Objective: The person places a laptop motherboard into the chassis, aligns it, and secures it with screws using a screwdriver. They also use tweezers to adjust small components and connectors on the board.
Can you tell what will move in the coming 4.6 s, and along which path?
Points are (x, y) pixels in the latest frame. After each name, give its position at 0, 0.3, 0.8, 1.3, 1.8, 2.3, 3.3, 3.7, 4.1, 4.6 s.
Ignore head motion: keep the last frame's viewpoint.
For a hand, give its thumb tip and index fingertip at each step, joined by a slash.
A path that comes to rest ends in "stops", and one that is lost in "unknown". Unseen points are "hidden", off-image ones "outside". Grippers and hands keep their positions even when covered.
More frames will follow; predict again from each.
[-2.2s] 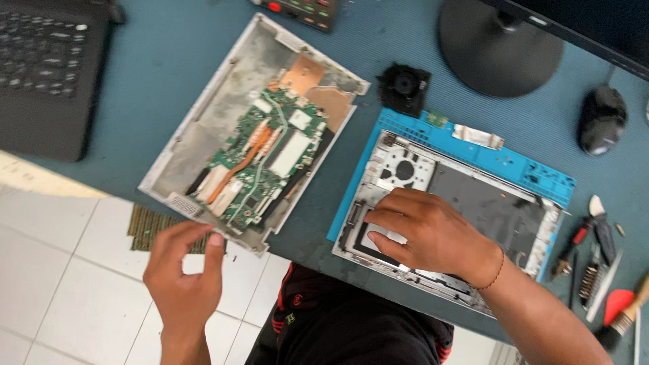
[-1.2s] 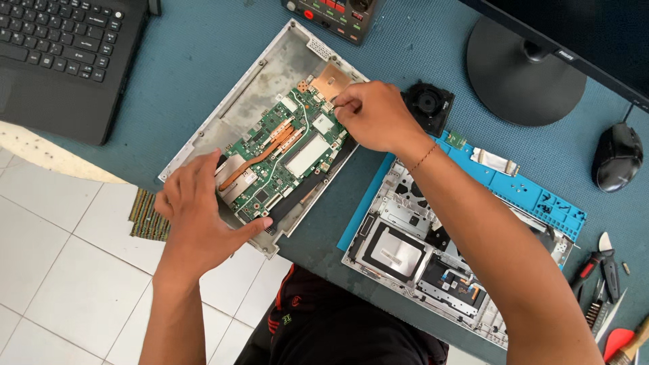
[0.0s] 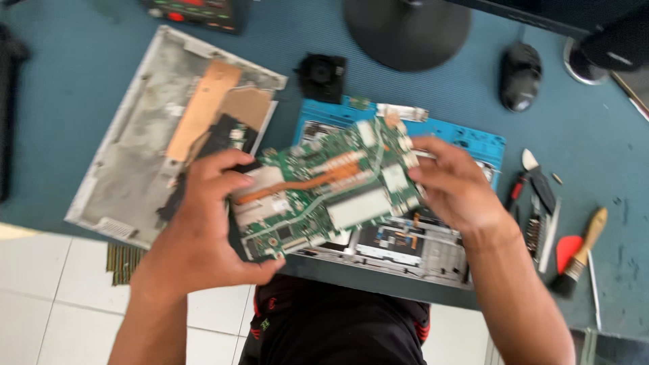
green laptop motherboard with copper heat pipe: (324, 189) (405, 222) (475, 232) (456, 223) (425, 222) (418, 204) (423, 200) (428, 196) stops
left hand: (282, 260)/(246, 178) (356, 281)/(358, 194) (343, 213)/(340, 201) (388, 232)/(391, 201) (368, 235)/(366, 203) (358, 227)/(351, 206) (380, 227)/(359, 204) (393, 220)/(369, 198) (390, 214)/(366, 191) (387, 219)/(363, 197)
right hand: (410, 172)/(400, 147) (490, 235)/(487, 209) (552, 269)/(553, 248) (536, 258)/(532, 234) (508, 247)/(503, 226) (491, 232)/(490, 214) (492, 227)/(490, 210) (498, 223)/(499, 206) stops

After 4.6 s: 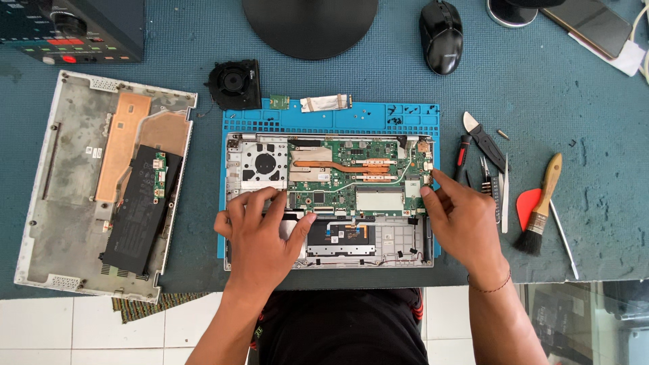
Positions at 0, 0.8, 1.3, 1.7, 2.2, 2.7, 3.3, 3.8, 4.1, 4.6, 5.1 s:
left hand: (313, 217)/(288, 199) (316, 219)/(289, 199) (313, 218)/(289, 201) (317, 219)/(290, 200) (318, 217)/(290, 196) (318, 218)/(289, 201) (334, 240)/(307, 216) (330, 230)/(322, 222) (332, 225)/(326, 222) (335, 219)/(328, 218) (325, 217)/(329, 222)

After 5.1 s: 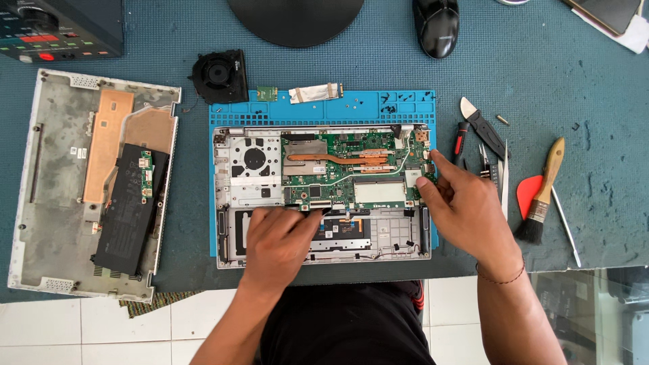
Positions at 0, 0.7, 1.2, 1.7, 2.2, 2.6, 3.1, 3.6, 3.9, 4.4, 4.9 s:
left hand: (317, 212)/(320, 217) (318, 215)/(306, 218) (328, 218)/(307, 220) (322, 217)/(317, 218) (311, 214)/(314, 220) (326, 219)/(310, 220) (331, 211)/(307, 211) (336, 219)/(318, 219) (328, 216)/(315, 215) (326, 225)/(322, 221) (330, 225)/(329, 218)

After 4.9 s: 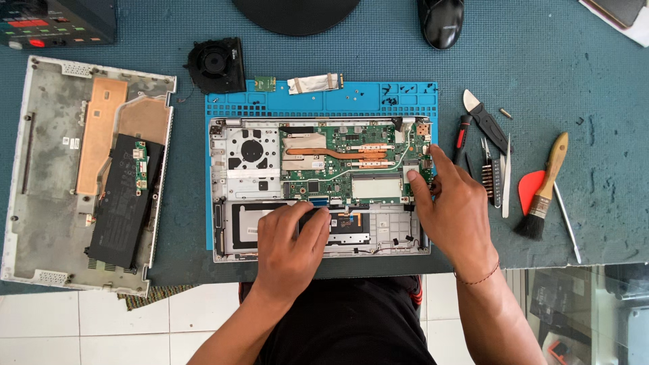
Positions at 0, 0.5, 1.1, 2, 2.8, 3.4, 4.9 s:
left hand: (328, 219)/(327, 213) (371, 197)/(384, 195) (378, 193)/(378, 197) stops
right hand: (412, 175)/(430, 148) (421, 173)/(431, 150) (427, 204)/(435, 200) (412, 204)/(413, 203) (418, 210)/(417, 211) (414, 208)/(423, 204) (418, 209)/(416, 208)

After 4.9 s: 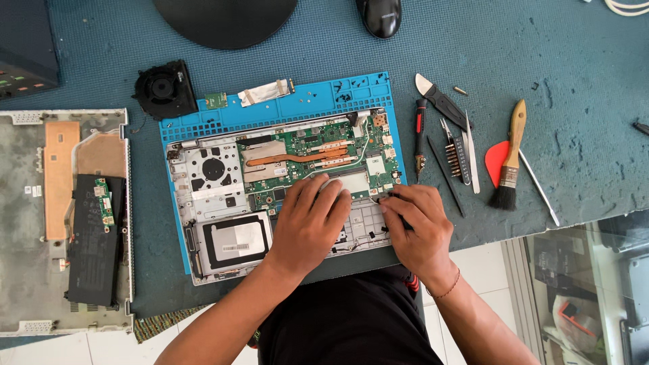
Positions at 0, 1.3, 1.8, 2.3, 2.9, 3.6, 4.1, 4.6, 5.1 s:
left hand: (343, 196)/(347, 195) (346, 201)/(343, 195) (340, 203)/(343, 196) (339, 203)/(343, 196) (344, 200)/(357, 190) (354, 196)/(364, 184) (352, 196)/(363, 185) (328, 198)/(322, 174) (277, 196)/(252, 170)
right hand: (384, 201)/(382, 200) (386, 197)/(385, 194) (395, 170)/(396, 154) (395, 172)/(395, 153) (404, 180)/(397, 155) (402, 180)/(397, 155) (403, 182)/(397, 157) (399, 182)/(395, 162) (398, 173)/(395, 149)

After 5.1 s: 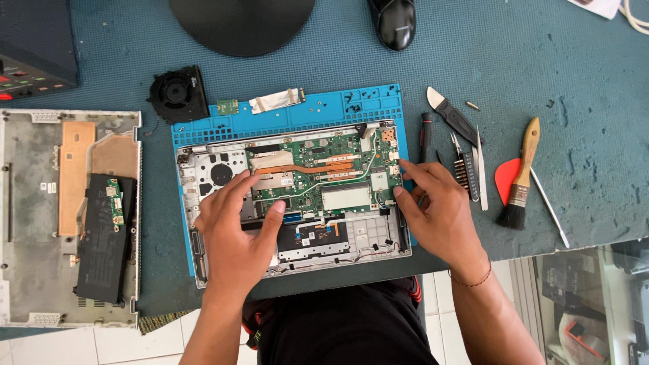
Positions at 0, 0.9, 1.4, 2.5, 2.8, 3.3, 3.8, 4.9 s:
left hand: (282, 206)/(259, 179) (264, 194)/(247, 191) (268, 199)/(249, 195) (263, 195)/(251, 190) (257, 193)/(250, 191) (266, 193)/(255, 194) (275, 208)/(265, 203) (290, 231)/(276, 202)
right hand: (404, 187)/(402, 162) (407, 189)/(401, 172) (405, 186)/(400, 172) (399, 183)/(395, 157) (399, 183)/(393, 153) (400, 183)/(392, 150) (417, 185)/(408, 155) (405, 196)/(402, 174)

